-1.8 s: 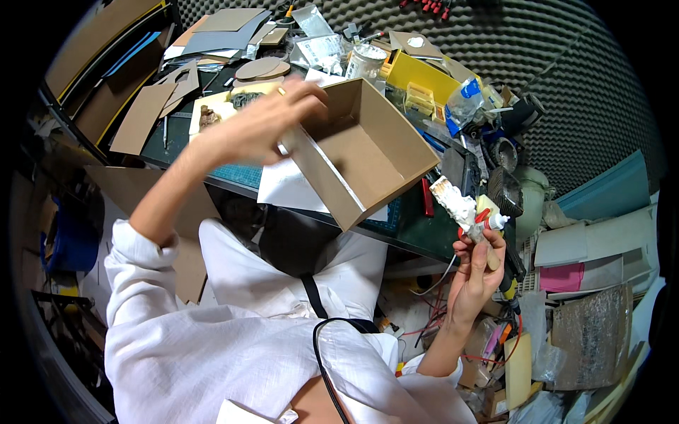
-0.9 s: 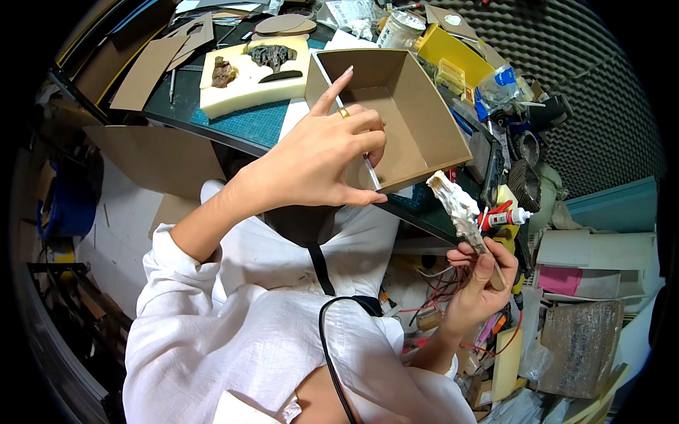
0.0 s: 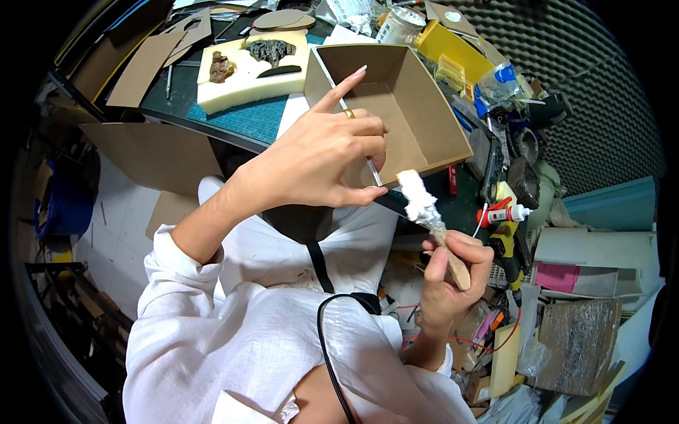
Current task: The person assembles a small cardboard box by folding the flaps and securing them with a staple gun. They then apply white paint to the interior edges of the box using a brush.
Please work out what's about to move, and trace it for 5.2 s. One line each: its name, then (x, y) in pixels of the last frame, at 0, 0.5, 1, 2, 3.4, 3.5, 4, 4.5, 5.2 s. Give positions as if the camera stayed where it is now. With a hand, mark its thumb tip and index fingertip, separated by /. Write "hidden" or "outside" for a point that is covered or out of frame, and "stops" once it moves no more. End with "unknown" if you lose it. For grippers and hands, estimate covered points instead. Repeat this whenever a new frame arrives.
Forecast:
open brown cardboard box: (389, 112) (390, 111) (395, 114) (400, 119) (403, 120) (403, 119) (375, 126) (350, 127) (347, 123)
wooden-handled brush coated in white: (435, 227) (429, 226) (451, 213) (482, 194) (504, 189) (502, 188) (498, 43) (418, 6) (432, 9)
left hand: (379, 189)/(366, 169) (376, 190)/(364, 170) (375, 189)/(365, 168) (370, 187)/(363, 170) (376, 192)/(369, 175) (374, 190)/(371, 171) (306, 198)/(325, 189) (280, 179)/(281, 125) (324, 216)/(246, 118)
right hand: (430, 250)/(451, 243) (429, 250)/(448, 242) (457, 230)/(471, 224) (489, 207)/(494, 206) (524, 194)/(513, 201) (521, 191)/(511, 197) (509, 38)/(502, 38) (418, 5)/(422, 8) outside/(439, 3)

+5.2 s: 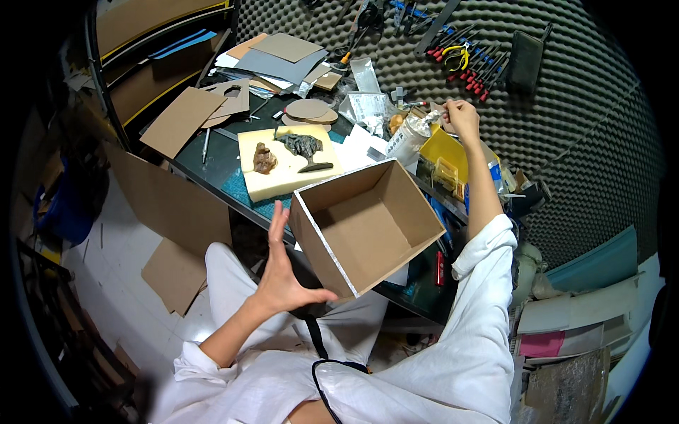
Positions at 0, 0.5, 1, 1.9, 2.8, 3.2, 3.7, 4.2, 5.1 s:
wooden-handled brush coated in white: (436, 113) (440, 122) (486, 169) (399, 306) (433, 284) (437, 283) (445, 277) (458, 268) (485, 259)
left hand: (336, 300)/(282, 210) (342, 295)/(304, 214) (336, 283)/(304, 199) (339, 283)/(306, 199) (335, 279)/(303, 197) stops
right hand: (448, 99)/(443, 107) (446, 104)/(448, 113) (491, 172)/(492, 175) (395, 318)/(411, 318) (436, 291)/(442, 296) (444, 286)/(448, 294) (451, 279)/(454, 289) (471, 268)/(471, 278) (494, 264)/(492, 268)

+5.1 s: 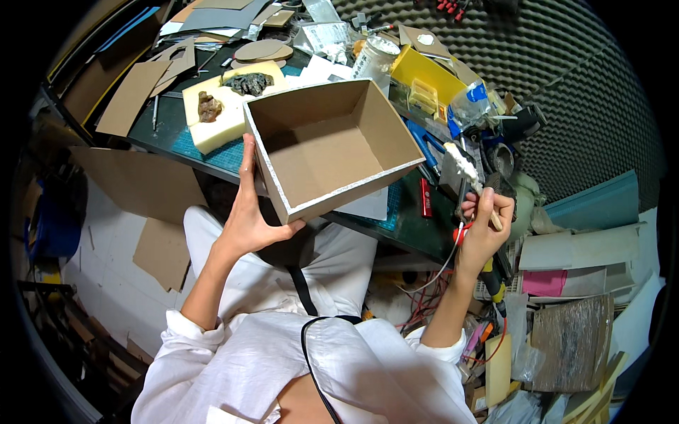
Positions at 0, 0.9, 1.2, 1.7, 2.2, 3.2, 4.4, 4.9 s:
open brown cardboard box: (330, 148) (337, 155) (335, 155) (340, 143) stops
wooden-handled brush coated in white: (475, 184) (460, 67) (430, 37) (427, 234) (405, 235) (413, 38) (410, 38) (416, 39)
left hand: (297, 225)/(249, 138) (255, 149)/(249, 130) (322, 228)/(257, 156) (338, 226)/(290, 137) stops
right hand: (487, 191)/(485, 196) (480, 67)/(466, 70) (440, 21)/(432, 33) (441, 238)/(451, 247) (402, 254)/(417, 260) (417, 22)/(424, 31) (413, 24)/(414, 35) (418, 22)/(421, 33)

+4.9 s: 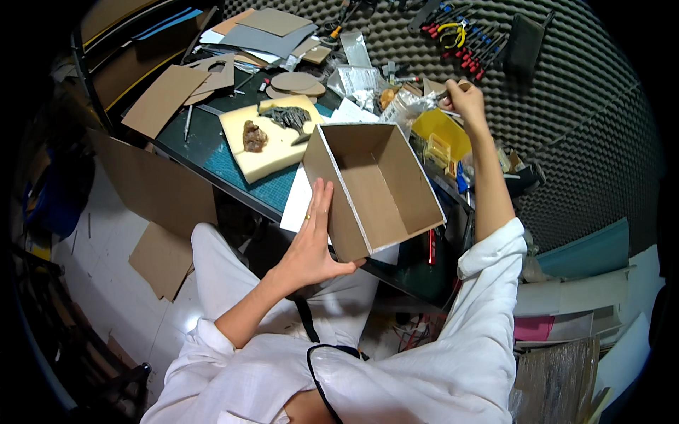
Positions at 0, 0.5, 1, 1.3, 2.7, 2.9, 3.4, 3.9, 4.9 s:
open brown cardboard box: (371, 189) (371, 190) (372, 190) (372, 191) (374, 191) (375, 191) (375, 192) (378, 194) (384, 200)
wooden-handled brush coated in white: (439, 98) (445, 276) (424, 277) (423, 277) (466, 250) (450, 258) (469, 251) (428, 274) (473, 286)
right hand: (444, 81)/(444, 92) (461, 280)/(467, 289) (436, 284)/(445, 292) (435, 283)/(445, 290) (473, 253)/(476, 265) (462, 261)/(468, 273) (470, 255)/(475, 265) (436, 279)/(446, 287) (487, 292)/(484, 304)

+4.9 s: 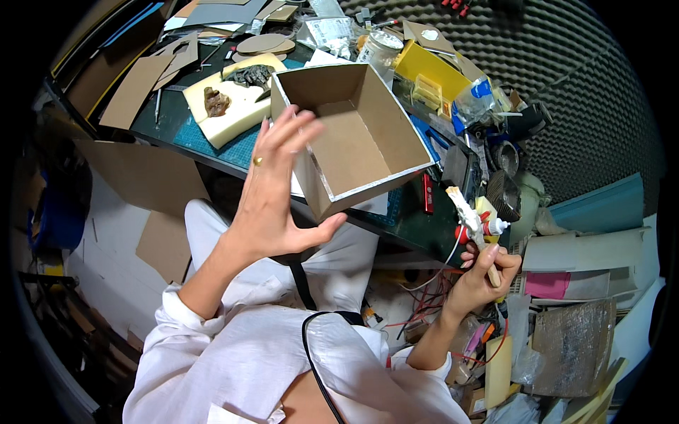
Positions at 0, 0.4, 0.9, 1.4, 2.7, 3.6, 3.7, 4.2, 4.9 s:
open brown cardboard box: (350, 138) (351, 128) (347, 142) (347, 142) (359, 149) (352, 145) (353, 147) (359, 149) (346, 149)
wooden-handled brush coated in white: (475, 235) (477, 250) (477, 242) (423, 34) hidden hidden hidden hidden hidden
left hand: (340, 214)/(325, 131) (380, 208)/(378, 171) (408, 113)/(403, 109) (243, 105)/(250, 121) (151, 124)/(158, 135) (293, 158)/(297, 80) (300, 154)/(311, 76) (323, 132)/(314, 121) (133, 89)/(144, 96)
right hand: (493, 243)/(490, 258) (497, 259)/(491, 273) (496, 247)/(490, 259) (427, 26)/(434, 36) (394, 216)/(423, 199) (399, 207)/(423, 179) (398, 207)/(422, 179) (393, 206)/(424, 179) (409, 207)/(426, 187)

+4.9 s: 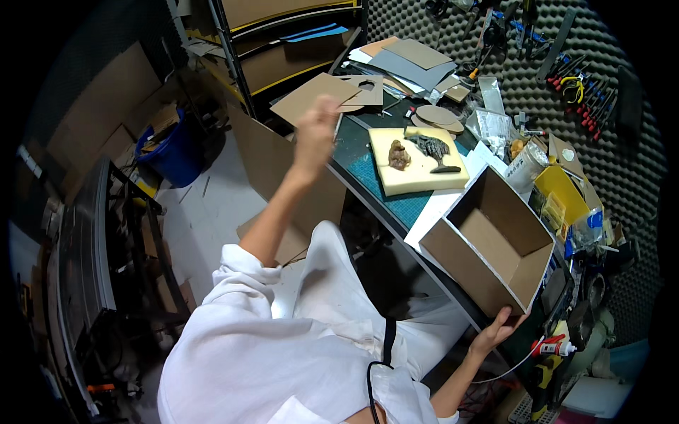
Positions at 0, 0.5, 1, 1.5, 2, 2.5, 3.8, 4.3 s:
open brown cardboard box: (490, 244) (492, 243) (506, 261) (506, 261) (506, 261) (506, 261) (490, 274) (498, 276)
rectangular brown cardboard panel: (312, 99) (314, 95) (407, 31) (523, 219) (501, 226) stops
left hand: (335, 104)/(338, 115) (285, 103)/(290, 105) (353, 60)/(343, 45) (480, 168)/(497, 167) (461, 174)/(473, 170) (442, 226)/(449, 192) (437, 219)/(436, 209) (433, 216)/(434, 209)
right hand: (510, 309)/(527, 296) (511, 308)/(526, 295) (559, 326)/(574, 310) (566, 300)/(565, 283) (531, 298)/(536, 294) (516, 314)/(531, 299) (529, 306)/(532, 303) (530, 309)/(532, 304)

